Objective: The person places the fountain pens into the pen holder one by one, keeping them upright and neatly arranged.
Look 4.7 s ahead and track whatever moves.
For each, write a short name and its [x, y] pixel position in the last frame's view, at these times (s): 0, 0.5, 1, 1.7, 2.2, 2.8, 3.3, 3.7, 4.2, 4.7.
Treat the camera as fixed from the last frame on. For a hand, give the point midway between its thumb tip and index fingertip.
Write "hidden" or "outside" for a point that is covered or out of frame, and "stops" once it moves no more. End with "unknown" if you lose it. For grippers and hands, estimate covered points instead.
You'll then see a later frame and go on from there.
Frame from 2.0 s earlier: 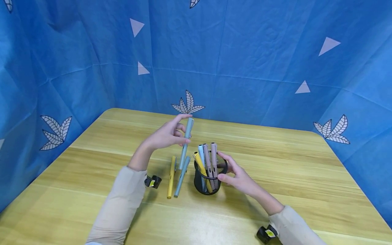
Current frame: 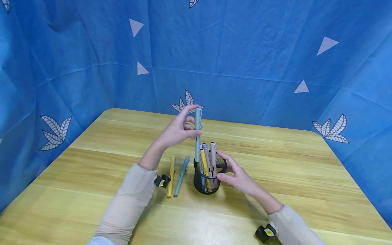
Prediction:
light blue fountain pen: [198, 135] [199, 137] [201, 141] [200, 147] [198, 148] [201, 159] [200, 163] [200, 167] stops
left hand: [202, 119] [205, 120] [207, 125] [205, 133] [202, 132] [202, 138] [200, 144] [201, 150] [199, 146] [194, 144]

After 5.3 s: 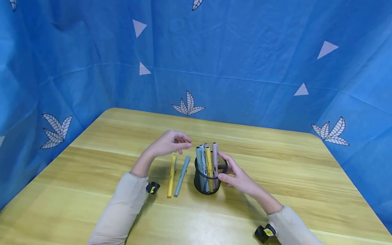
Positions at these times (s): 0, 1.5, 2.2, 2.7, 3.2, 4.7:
left hand: [193, 144] [180, 154] [177, 155] [179, 157] [181, 160] [178, 163]

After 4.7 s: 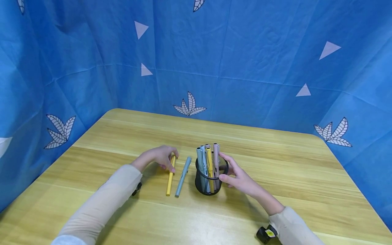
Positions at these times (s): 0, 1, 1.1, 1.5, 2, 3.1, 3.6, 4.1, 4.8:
yellow fountain pen: [171, 176] [177, 176] [177, 176] [176, 177] [167, 177] [168, 170] [176, 164] [182, 159] [185, 151]
left hand: [179, 164] [179, 162] [178, 162] [177, 161] [176, 159] [180, 154] [186, 147] [191, 141] [193, 132]

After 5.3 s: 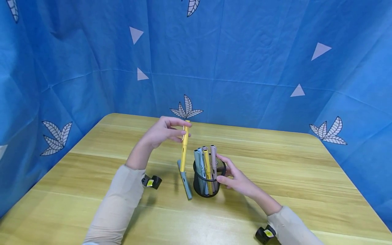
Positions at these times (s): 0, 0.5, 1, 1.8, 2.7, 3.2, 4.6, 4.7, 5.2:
yellow fountain pen: [184, 146] [191, 141] [198, 146] [201, 157] [204, 164] [200, 170] stops
left hand: [190, 129] [192, 123] [199, 126] [201, 136] [203, 142] [203, 147] [197, 145] stops

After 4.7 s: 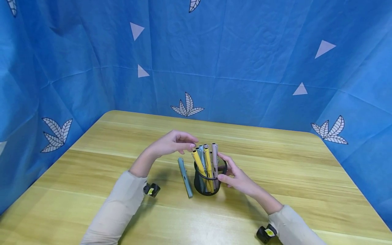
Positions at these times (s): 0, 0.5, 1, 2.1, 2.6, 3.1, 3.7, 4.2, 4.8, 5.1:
left hand: [197, 144] [195, 145] [194, 146] [186, 153] [185, 160] [185, 160] [187, 163] [186, 166] stops

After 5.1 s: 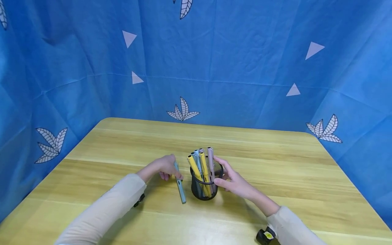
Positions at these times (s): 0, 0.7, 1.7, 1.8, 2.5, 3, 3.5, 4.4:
light blue fountain pen: [179, 182] [171, 184] [176, 175] [176, 173] [175, 165] [178, 156] [183, 150] [197, 150]
left hand: [180, 172] [181, 166] [182, 156] [181, 154] [184, 145] [187, 132] [192, 123] [200, 125]

